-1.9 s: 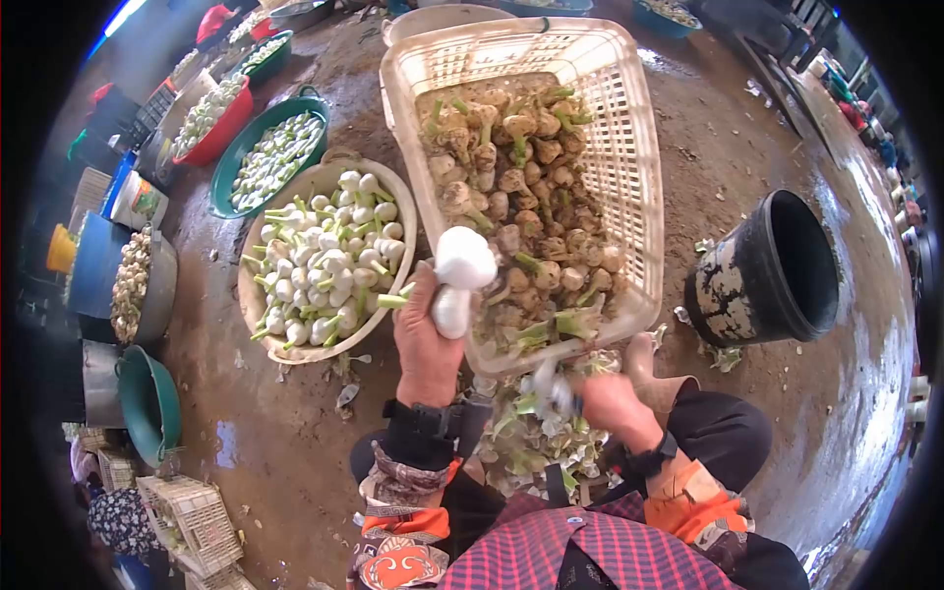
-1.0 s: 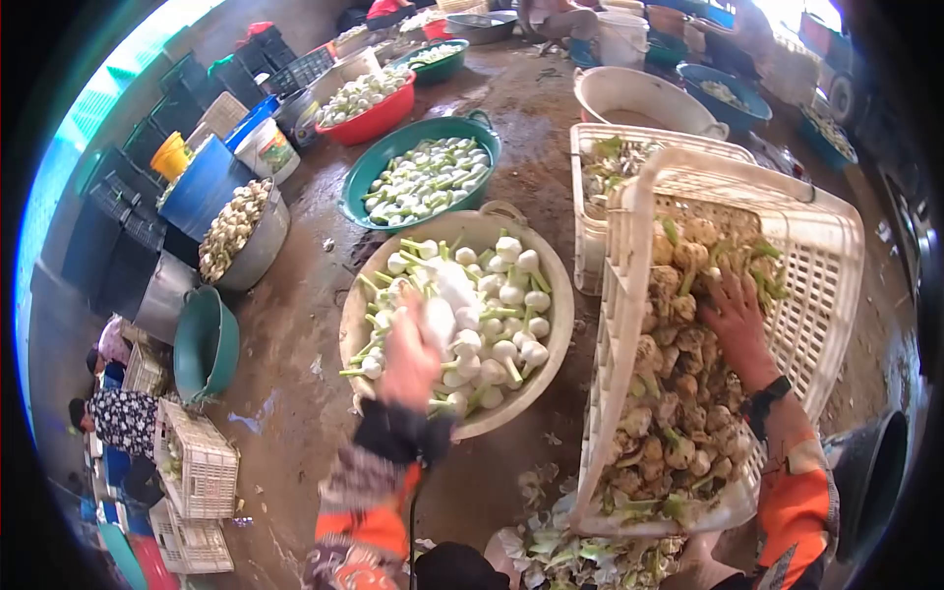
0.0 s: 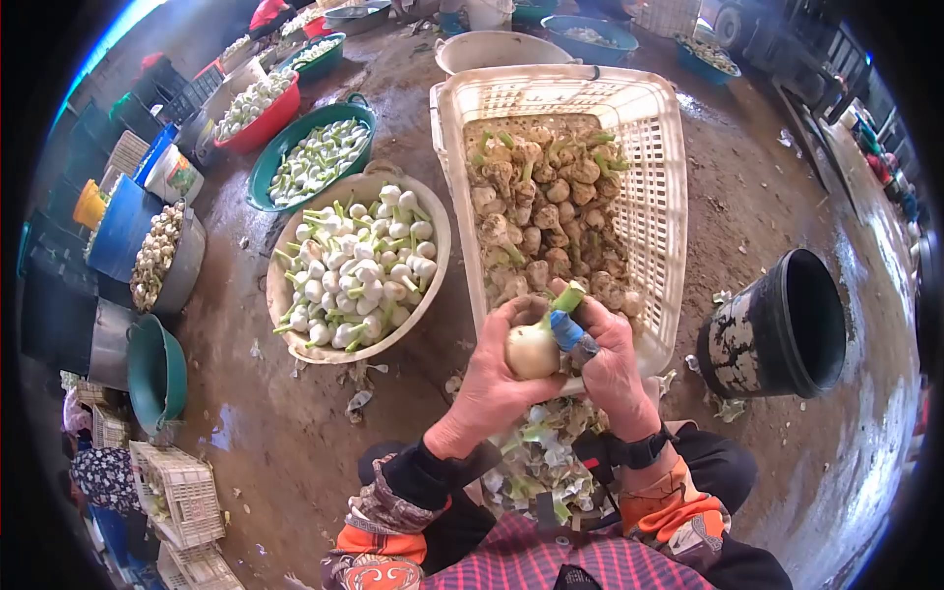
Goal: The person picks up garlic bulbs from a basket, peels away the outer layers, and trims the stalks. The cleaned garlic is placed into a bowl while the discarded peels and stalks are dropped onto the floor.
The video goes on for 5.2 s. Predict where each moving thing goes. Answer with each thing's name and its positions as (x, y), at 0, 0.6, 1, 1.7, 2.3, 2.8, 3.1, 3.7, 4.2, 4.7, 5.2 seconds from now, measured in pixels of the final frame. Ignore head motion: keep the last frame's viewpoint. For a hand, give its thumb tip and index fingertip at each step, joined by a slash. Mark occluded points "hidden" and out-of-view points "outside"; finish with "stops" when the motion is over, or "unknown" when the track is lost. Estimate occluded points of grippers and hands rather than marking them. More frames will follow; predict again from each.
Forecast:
small knife with blue handle: (569, 333) (598, 356) (605, 379) (583, 385) (565, 389) (578, 418) (593, 377) (549, 318) (577, 164) (578, 282) (557, 387)
garlic bulb with green stalk: (534, 348) (538, 345) (545, 353) (574, 419) (548, 379) (555, 369) (554, 368) (514, 313) (295, 162) hidden hidden
garlic bulb with green stalk: hidden hidden hidden hidden hidden hidden hidden hidden hidden (538, 287) (524, 378)
left hand: (563, 379)/(533, 299) (553, 366)/(547, 333) (548, 375)/(548, 320) (578, 423)/(581, 363) (561, 396)/(541, 336) (558, 384)/(551, 340) (555, 373)/(551, 344) (490, 302)/(520, 297) (272, 172)/(300, 164) (558, 315)/(526, 265) (551, 403)/(541, 357)
right hand: (556, 316)/(547, 295) (599, 342)/(591, 325) (597, 387)/(594, 350) (602, 391)/(611, 379) (580, 402)/(576, 378) (593, 417)/(587, 401) (592, 382)/(587, 355) (545, 318)/(537, 289) (580, 163)/(582, 147) (572, 264)/(564, 253) (547, 386)/(544, 325)

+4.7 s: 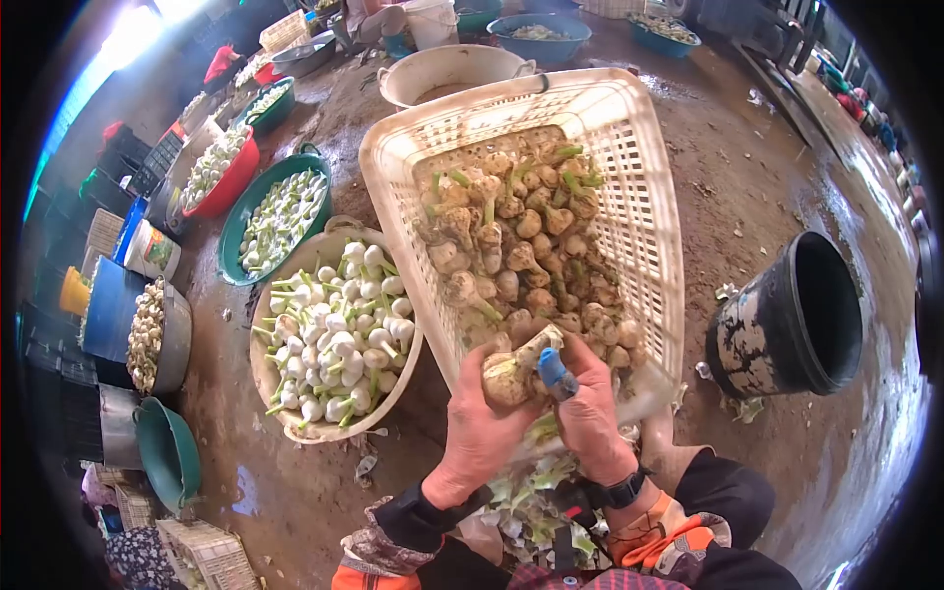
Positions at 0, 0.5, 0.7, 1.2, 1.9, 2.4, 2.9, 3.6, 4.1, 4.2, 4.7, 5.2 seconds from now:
small knife with blue handle: (555, 370) (545, 483) (561, 473) (568, 484) (579, 479) (594, 475) (536, 499) (580, 512) (554, 485) (557, 477) (564, 425) (565, 437)
garlic bulb with green stalk: (509, 378) (507, 477) (513, 481) (534, 473) (549, 457) (523, 478) (515, 479) (542, 508) (532, 466) (532, 460) (498, 484) (537, 486)
left hand: (538, 400)/(494, 347) (541, 500)/(524, 450) (522, 501)/(548, 461) (564, 502)/(539, 434) (524, 456)/(534, 439) (498, 454)/(534, 445) (529, 468)/(530, 450) (546, 501)/(546, 433) (547, 478)/(520, 435) (535, 471)/(519, 433) (480, 454)/(496, 447) (539, 451)/(520, 412)
right hand: (544, 351)/(534, 334) (534, 481)/(521, 421) (553, 467)/(549, 415) (553, 481)/(547, 464) (584, 471)/(576, 461) (610, 463)/(605, 441) (549, 502)/(543, 488) (563, 512)/(554, 478) (567, 488)/(564, 469) (568, 477)/(570, 466) (571, 433)/(568, 420) (544, 416)/(529, 394)

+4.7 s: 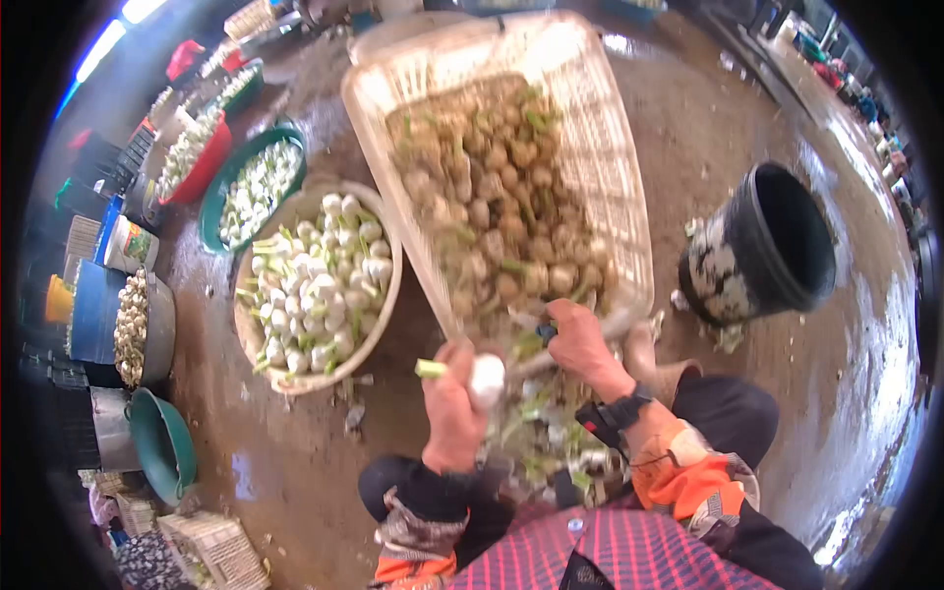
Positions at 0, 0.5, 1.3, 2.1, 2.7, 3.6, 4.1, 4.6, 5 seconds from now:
small knife with blue handle: (543, 330) (545, 334) (548, 343) (561, 361) (550, 357) (612, 323) (548, 265) (579, 258) (565, 282)
garlic bulb with green stalk: (482, 378) (521, 380) (513, 384) (493, 410) (508, 414) (491, 383) (458, 373) (266, 296) hidden
garlic bulb with green stalk: hidden (500, 325) (523, 349) (497, 351) (522, 361) (573, 324) (505, 281) hidden hidden
left hand: (462, 346)/(477, 341) (519, 340)/(497, 307) (537, 370)/(499, 321) (470, 367)/(501, 328) (523, 368)/(530, 340) (473, 339)/(482, 334) (422, 332)/(469, 330) (216, 302)/(253, 303) (500, 346)/(499, 335)
right hand: (550, 338)/(546, 325) (520, 306)/(504, 285) (538, 341)/(531, 325) (570, 350)/(560, 336) (558, 353)/(555, 344) (611, 307)/(574, 294) (536, 250)/(501, 253) (581, 258)/(566, 247) (508, 294)/(504, 293)

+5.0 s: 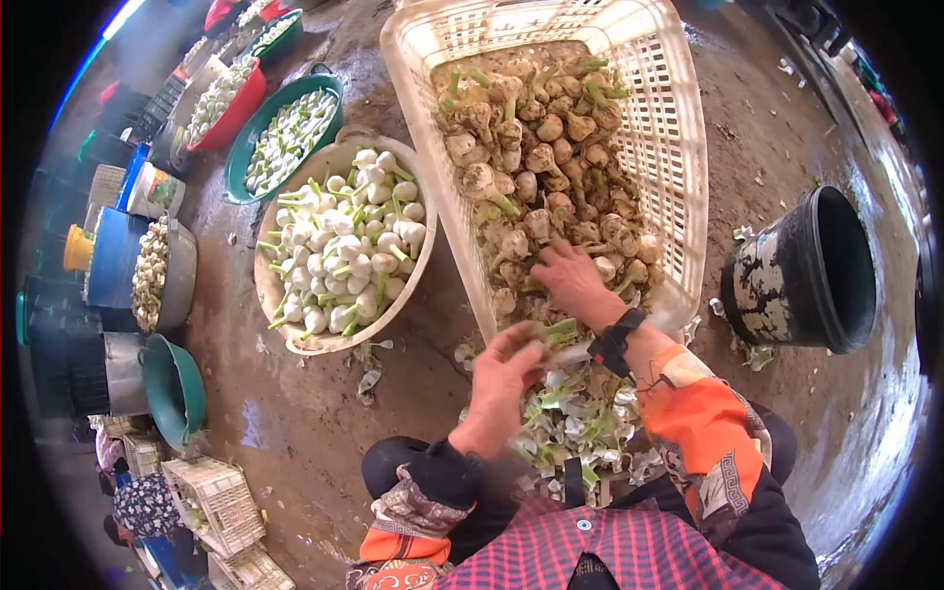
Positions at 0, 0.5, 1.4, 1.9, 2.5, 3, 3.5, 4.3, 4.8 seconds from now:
small knife with blue handle: (616, 284) (584, 334) (599, 407) (604, 408) (612, 406) (557, 404) (561, 402) (646, 424) (624, 365)
small garlic bulb with thin stalk: hidden (560, 338) (569, 396) (578, 395) (539, 385) (543, 379) (548, 380) (524, 397) (533, 389)
left hand: (535, 344)/(534, 330) (578, 354)/(549, 309) (583, 425)/(570, 373) (565, 373)/(591, 356) (514, 344)/(554, 342) (535, 357)/(554, 357) (534, 358)/(555, 348) (490, 351)/(545, 330) (503, 344)/(544, 334)
right hand: (549, 280)/(543, 278) (580, 316)/(567, 296) (585, 404)/(582, 390) (594, 402)/(591, 390) (630, 385)/(623, 361) (569, 403)/(569, 393) (573, 403)/(571, 395) (663, 410)/(638, 414) (614, 304)/(598, 286)

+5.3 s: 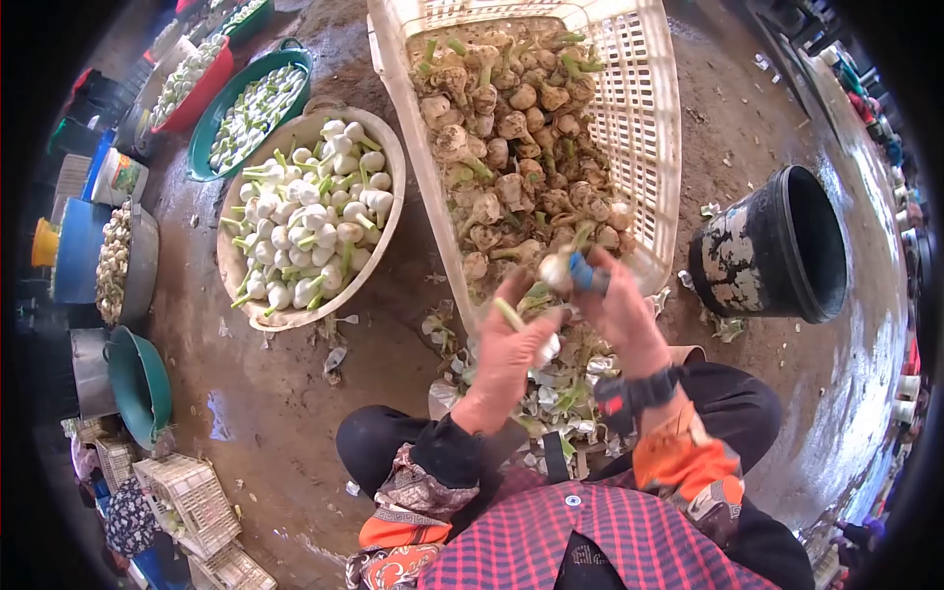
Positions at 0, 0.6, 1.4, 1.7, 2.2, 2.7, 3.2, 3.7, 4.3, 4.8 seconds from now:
small knife with blue handle: (583, 273) (575, 329) (596, 333) (585, 332) (605, 328) (557, 344) (677, 360) (549, 353) (584, 348) (621, 325)
small garlic bulb with thin stalk: (540, 345) (526, 339) (530, 374) (528, 362) (535, 356) (520, 345) (495, 346) (488, 337) (506, 331) (575, 332)
small garlic bulb with short stalk: (559, 270) (544, 321) (555, 339) (553, 324) (561, 313) (537, 303) (491, 299) (477, 287) (500, 284) (591, 296)
left hand: (547, 308)/(535, 274) (562, 339)/(536, 299) (527, 317)/(567, 324) (555, 329)/(549, 304) (553, 321)/(549, 288) (540, 311)/(532, 289) (445, 283)/(488, 272) (435, 289)/(477, 256) (453, 280)/(495, 265) (592, 303)/(580, 274)
right hand: (572, 255)/(563, 251) (566, 323)/(551, 292) (589, 339)/(581, 317) (588, 324)/(583, 312) (587, 317)/(584, 285) (546, 344)/(549, 334) (670, 344)/(649, 335) (533, 345)/(534, 305) (578, 340)/(577, 313) (621, 326)/(626, 312)

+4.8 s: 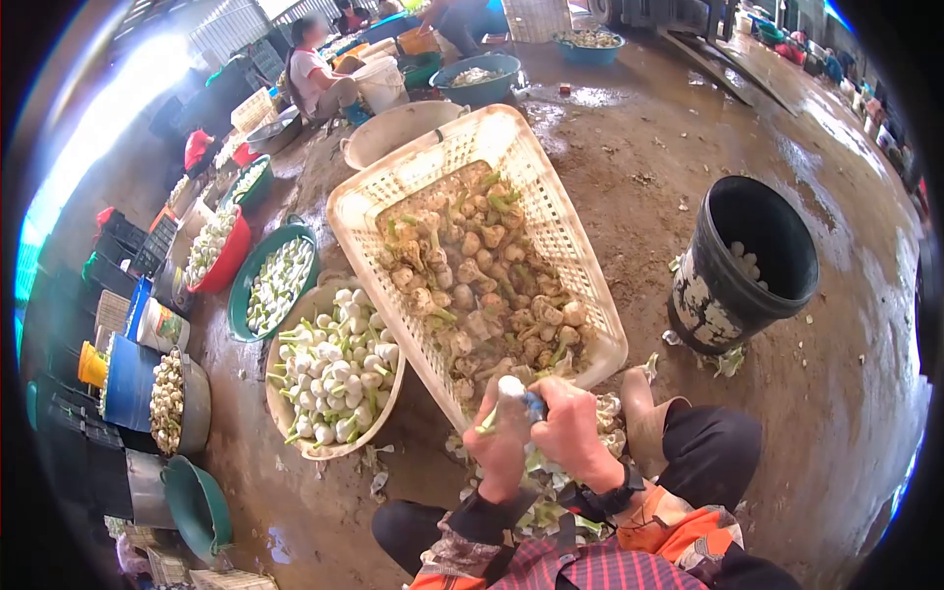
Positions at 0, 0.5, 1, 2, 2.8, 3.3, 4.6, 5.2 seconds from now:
small knife with blue handle: (534, 406) (564, 388) (767, 223) (483, 336) (480, 370) (490, 377) (563, 332) (496, 399)
small garlic bulb with short stalk: (510, 391) (508, 376) (735, 201) hidden hidden hidden hidden hidden
garlic bulb with green stalk: hidden hidden hidden (443, 337) (444, 373) (428, 379) (452, 401) (461, 392)
left hand: (509, 396)/(501, 378) (485, 375)/(511, 363) (661, 258)/(654, 248) (433, 365)/(436, 338) (450, 377)/(433, 355) (412, 377)/(435, 361) (439, 397)/(468, 388) (470, 392)/(459, 373)
right hand: (534, 406)/(535, 395) (567, 386)/(567, 377) (767, 206)/(733, 193) (474, 333)/(460, 320) (485, 373)/(480, 358) (483, 378)/(466, 361) (562, 327)/(550, 326) (481, 397)/(481, 407)

